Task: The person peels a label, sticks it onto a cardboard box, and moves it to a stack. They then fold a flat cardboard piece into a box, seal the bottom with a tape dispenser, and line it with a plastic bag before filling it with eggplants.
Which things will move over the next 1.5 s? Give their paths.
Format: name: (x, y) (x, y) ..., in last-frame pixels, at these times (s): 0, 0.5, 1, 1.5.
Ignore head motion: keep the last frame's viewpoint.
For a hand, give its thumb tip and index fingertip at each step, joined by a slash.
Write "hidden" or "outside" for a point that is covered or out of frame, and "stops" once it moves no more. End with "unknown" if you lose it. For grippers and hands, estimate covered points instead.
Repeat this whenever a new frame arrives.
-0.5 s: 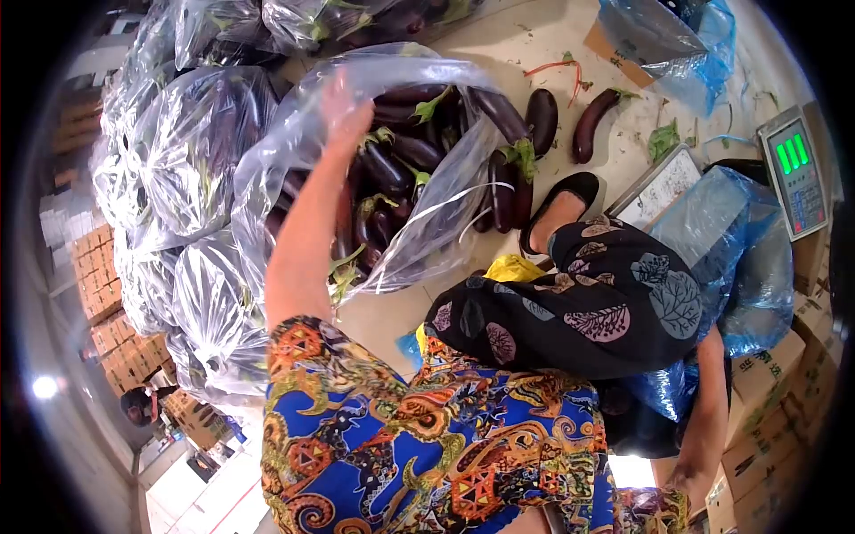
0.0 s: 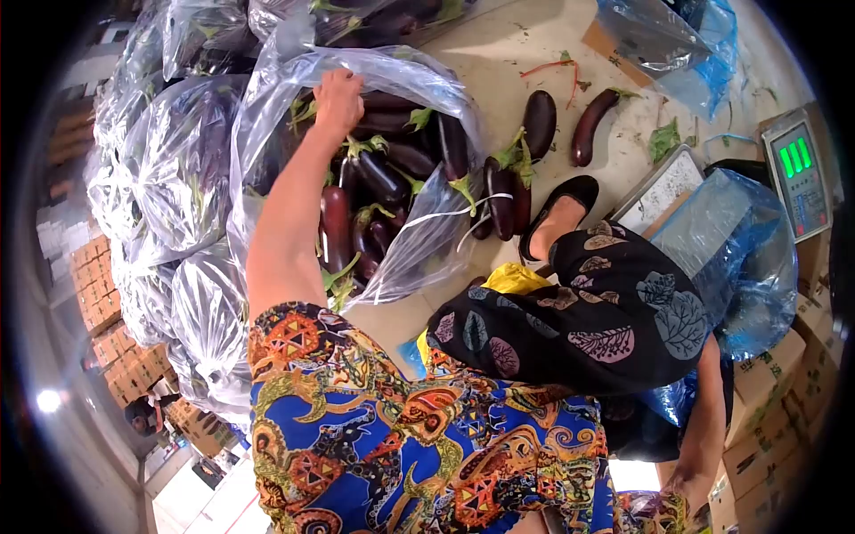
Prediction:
long purple eggplant with green stem: (383, 103) (383, 103) (430, 175) (784, 333)
left hand: (354, 97)/(359, 82) (355, 111)/(367, 92) (357, 196)/(381, 184) (761, 417)/(752, 369)
right hand: (685, 333)/(690, 321) (685, 323)/(689, 314) (715, 309)/(713, 306) (819, 346)/(808, 295)

